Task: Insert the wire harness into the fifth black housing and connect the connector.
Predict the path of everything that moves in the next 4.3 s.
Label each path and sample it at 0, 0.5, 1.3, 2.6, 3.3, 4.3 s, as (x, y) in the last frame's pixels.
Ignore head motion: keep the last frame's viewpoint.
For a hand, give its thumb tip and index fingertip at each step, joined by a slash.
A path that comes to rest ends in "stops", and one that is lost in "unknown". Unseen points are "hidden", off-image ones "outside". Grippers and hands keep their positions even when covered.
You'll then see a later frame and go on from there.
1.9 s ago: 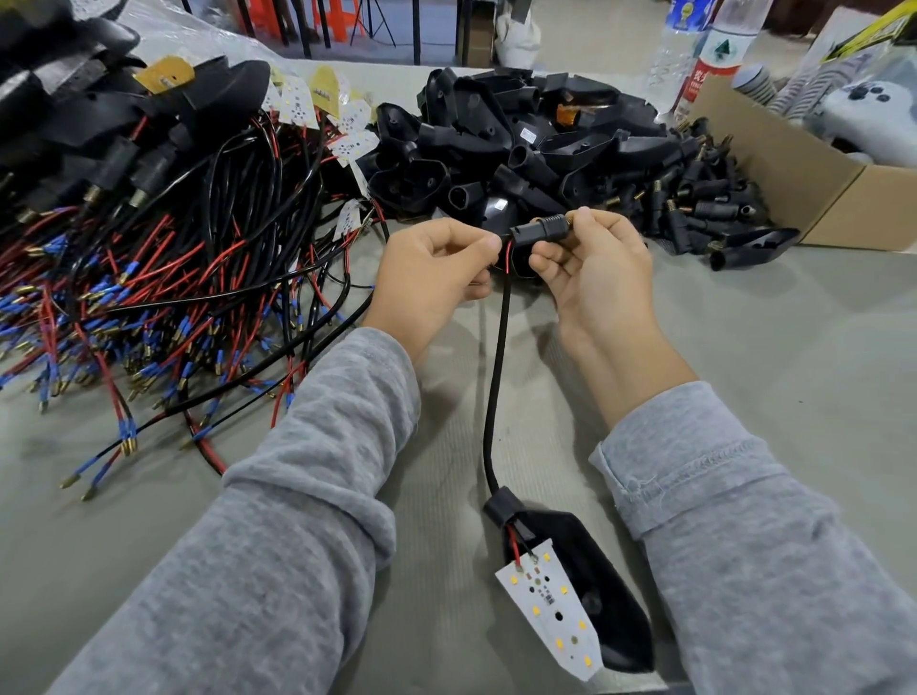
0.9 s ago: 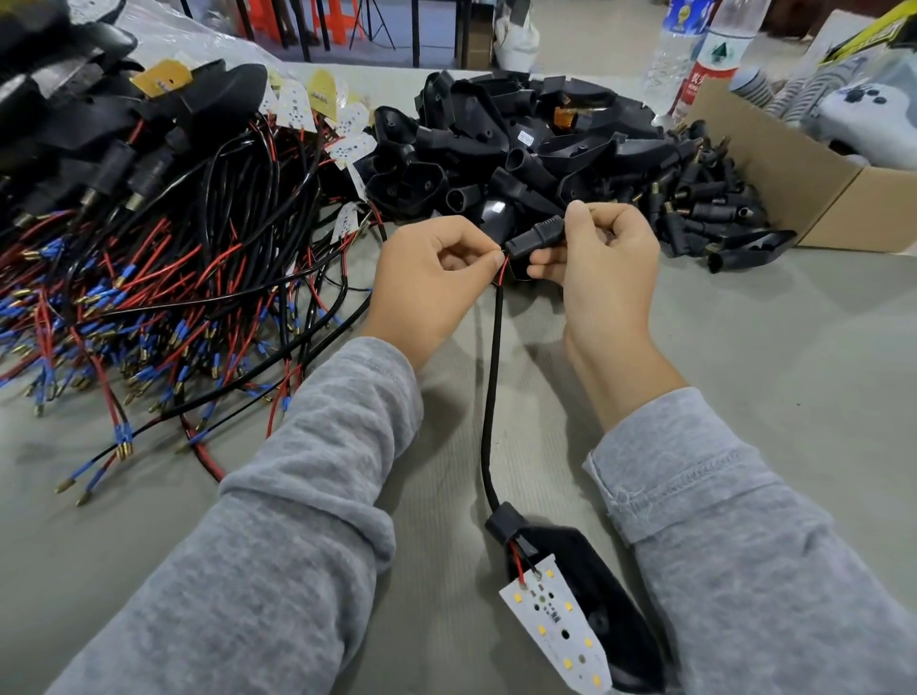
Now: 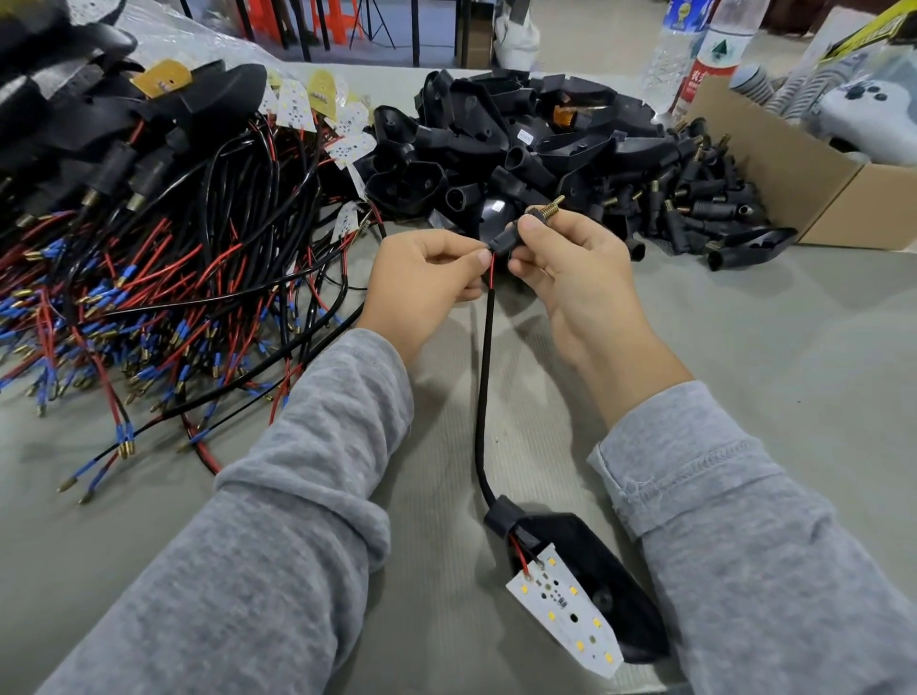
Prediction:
black lamp housing: (595, 577) (593, 576) (592, 573) (592, 567) (592, 563) (567, 539)
wire harness with LED board: (484, 365) (483, 361) (488, 355) (471, 350) (465, 349) (467, 326)
black connector with brass thread: (513, 236) (512, 232) (517, 231) (514, 227) (507, 230) (530, 225)
left hand: (482, 257)/(491, 255) (474, 250)/(467, 222) (482, 237)/(502, 254) (478, 240)/(488, 245) (475, 239)/(484, 245) (502, 239)/(498, 229)
right hand: (522, 227)/(516, 222) (525, 225)/(525, 213) (528, 223)/(528, 217) (526, 218)/(526, 212) (516, 221)/(519, 222) (541, 194)/(549, 222)

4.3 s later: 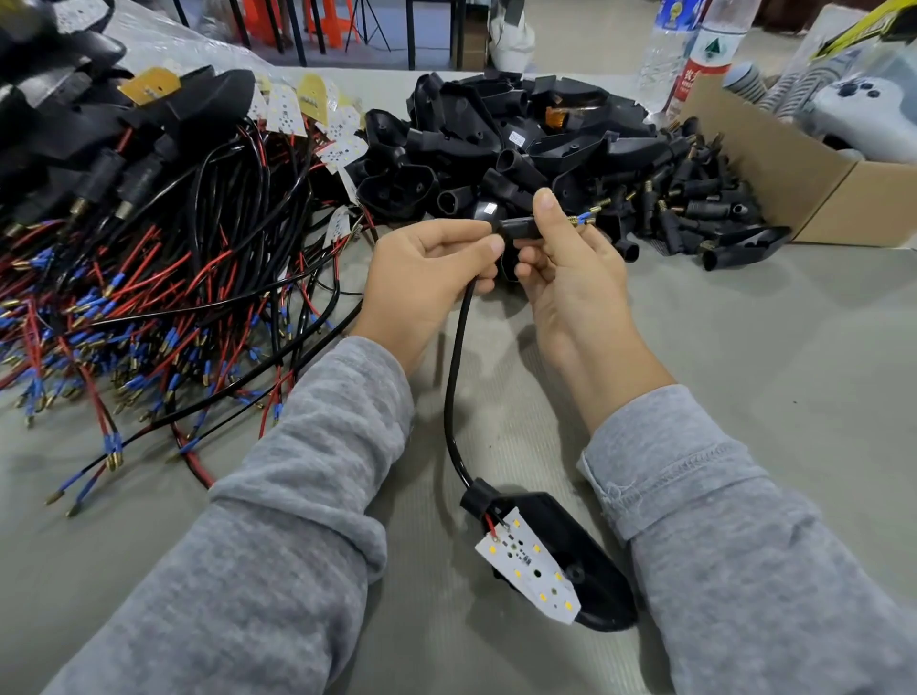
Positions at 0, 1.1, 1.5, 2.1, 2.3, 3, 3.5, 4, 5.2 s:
black lamp housing: (563, 545) (553, 536) (558, 543) (521, 499) (520, 495) (522, 504) (526, 497) (517, 477) (505, 482)
wire harness with LED board: (460, 330) (465, 327) (483, 331) (474, 298) (474, 306) (470, 309) (495, 320) (496, 291) (502, 290)
black connector with brass thread: (521, 228) (523, 240) (550, 240) (521, 248) (510, 251) (495, 274) (507, 284) (485, 310) (474, 351)
left hand: (493, 242)/(490, 232) (494, 252)/(494, 245) (512, 275)/(515, 274) (498, 237)/(492, 241) (509, 255)/(499, 248) (472, 276)/(485, 292) (516, 286)/(499, 307) (499, 288)/(515, 281) (507, 288)/(519, 311)
right hand: (532, 197)/(540, 225) (536, 199)/(541, 239) (567, 192)/(555, 231) (530, 201)/(525, 235) (502, 217)/(500, 232) (566, 200)/(547, 202) (569, 196)/(553, 196) (526, 218)/(518, 221) (561, 209)/(545, 221)

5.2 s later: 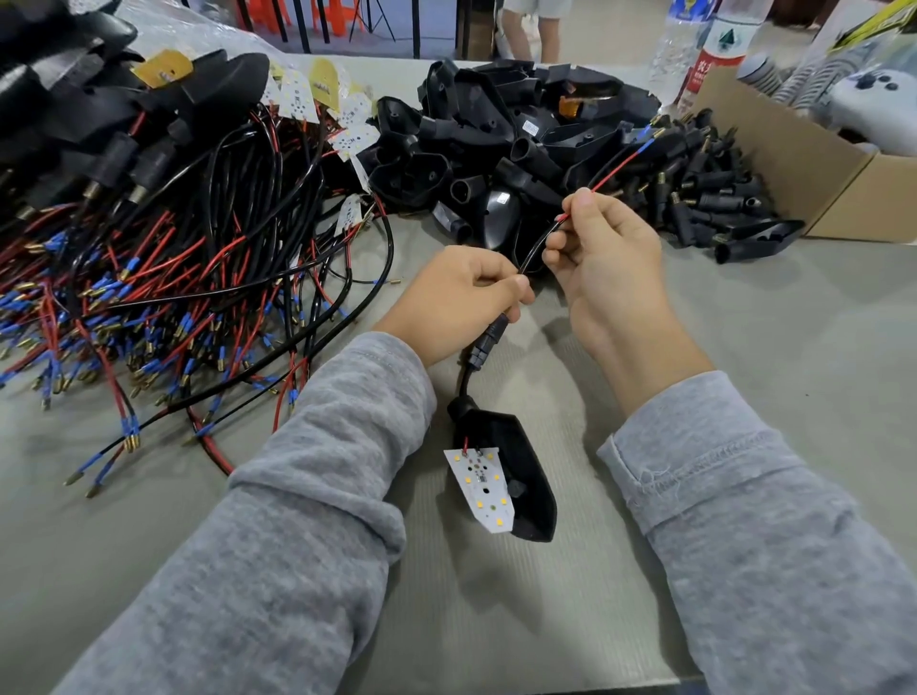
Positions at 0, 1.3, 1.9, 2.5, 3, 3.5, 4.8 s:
black lamp housing: (517, 470) (510, 449) (497, 447) (501, 228) (512, 237) (520, 236) (523, 224)
wire harness with LED board: (516, 279) (536, 258) (547, 260) (320, 162) (333, 187) (336, 193) (344, 196)
black connector with brass thread: (487, 340) (506, 307) (509, 331) (408, 194) (432, 210) (425, 201) (438, 213)
left hand: (522, 277)/(533, 301) (529, 253)/(538, 284) (533, 286)/(547, 299) (372, 173)/(377, 193) (429, 167)/(460, 193) (485, 220)/(460, 209) (473, 209)/(479, 242)
right hand: (577, 199)/(562, 210) (573, 196)/(560, 209) (606, 192)/(586, 200) (472, 260)/(482, 219) (511, 234)/(510, 203) (525, 217)/(508, 201) (517, 219)/(518, 217)

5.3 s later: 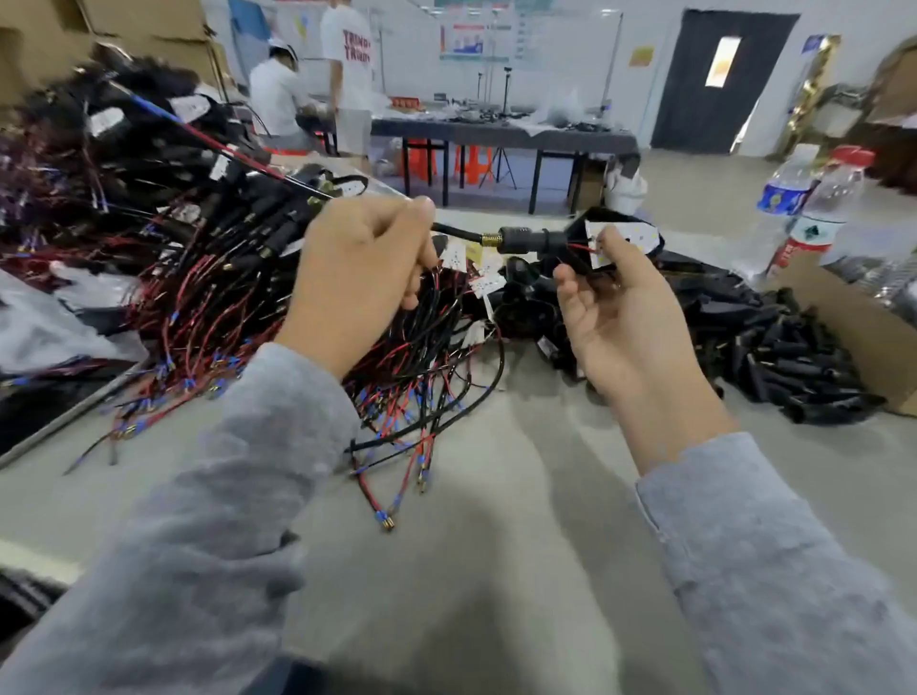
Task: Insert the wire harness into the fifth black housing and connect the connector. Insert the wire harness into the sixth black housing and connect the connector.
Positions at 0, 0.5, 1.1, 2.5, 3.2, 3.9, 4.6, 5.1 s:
black lamp housing: (590, 244) (408, 250) (411, 205) (377, 244) stops
wire harness with LED board: (437, 228) (300, 236) (376, 288) (346, 312) stops
black connector with brass thread: (523, 241) (365, 301) (393, 237) (357, 280) stops
black lamp housing: hidden hidden hidden (589, 347) (589, 349) (543, 318) (541, 341) (515, 316)
wire harness with LED board: (434, 417) (434, 417) (434, 417) (434, 417) (434, 417) (434, 417) (434, 417) (521, 387)
left hand: (422, 204)/(431, 266) (154, 69)/(150, 65) (403, 242)/(412, 243) (479, 326)/(500, 321) (551, 370)/(556, 355) (554, 329)/(549, 348) (532, 339)/(541, 360) (516, 314)/(531, 326)
right hand: (597, 234)/(583, 247) (399, 235)/(404, 244) (434, 196)/(421, 198) (579, 380)/(573, 344) (595, 366)/(591, 358) (546, 377)/(533, 350) (553, 364)/(543, 352) (562, 357)/(539, 366)

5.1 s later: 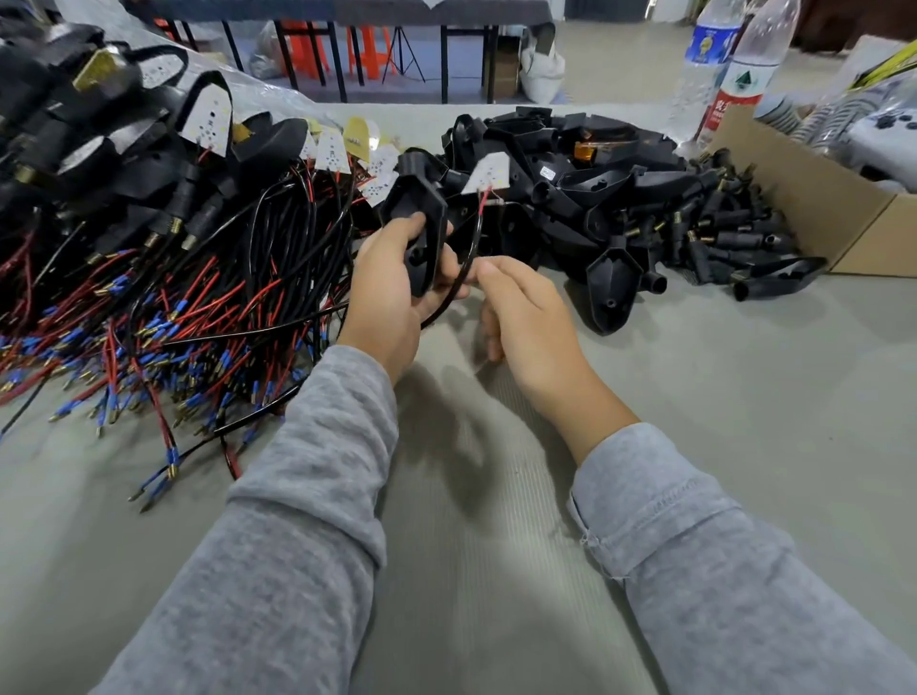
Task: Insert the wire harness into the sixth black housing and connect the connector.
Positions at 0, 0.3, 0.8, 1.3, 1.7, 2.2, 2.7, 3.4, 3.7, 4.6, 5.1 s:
black lamp housing: (417, 222) (460, 240) (481, 259) (454, 237) (416, 244) (442, 247) (474, 236) (493, 241) (510, 246) (520, 232) (558, 258)
wire harness with LED board: (434, 315) (466, 316) (554, 265) (553, 254) (575, 246) (611, 279) (600, 280) (591, 253) (597, 268) (563, 250) (588, 257)
left hand: (417, 220)/(440, 233) (455, 235)/(475, 252) (460, 251)/(461, 281) (440, 238)/(463, 242) (408, 237)/(421, 245) (428, 231)/(434, 217) (475, 267)/(450, 210) (447, 254)/(471, 216) (457, 248)/(484, 216) (449, 251)/(439, 236) (500, 282)/(491, 252)
right hand: (482, 267)/(455, 284) (514, 252)/(495, 273) (654, 234)/(646, 253) (509, 261)/(508, 272) (538, 241)/(519, 245) (531, 261)/(527, 244) (524, 254)/(507, 259) (540, 242)/(517, 265) (533, 254)/(522, 260) (591, 226)/(545, 241) (633, 228)/(568, 240)

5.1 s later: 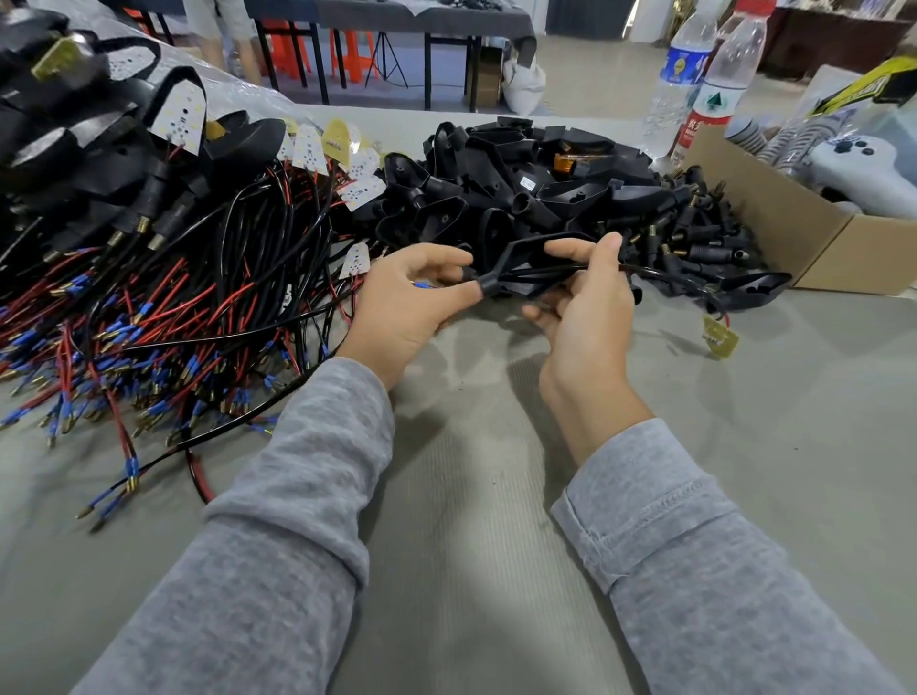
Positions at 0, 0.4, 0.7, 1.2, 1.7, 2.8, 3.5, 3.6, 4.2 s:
black lamp housing: (537, 267) (560, 265) (579, 279) (507, 298) (497, 298) (472, 272) (421, 256) (449, 251) (495, 299)
wire harness with LED board: (566, 267) (589, 270) (597, 283) (519, 315) (504, 334) (491, 355) (443, 337) (451, 339) (471, 388)
left hand: (479, 289)/(470, 259) (486, 289)/(472, 277) (449, 256)/(473, 279) (515, 335)/(518, 289) (509, 351)/(515, 310) (499, 323)/(496, 289) (434, 279)/(445, 283) (449, 286)/(452, 289) (490, 332)/(499, 319)
right hand: (610, 239)/(547, 249) (594, 253)/(573, 248) (594, 267)/(588, 259) (508, 277)/(505, 283) (516, 255)/(494, 280) (475, 291)/(478, 317) (466, 279)/(466, 297) (500, 259)/(487, 275) (569, 239)/(547, 237)

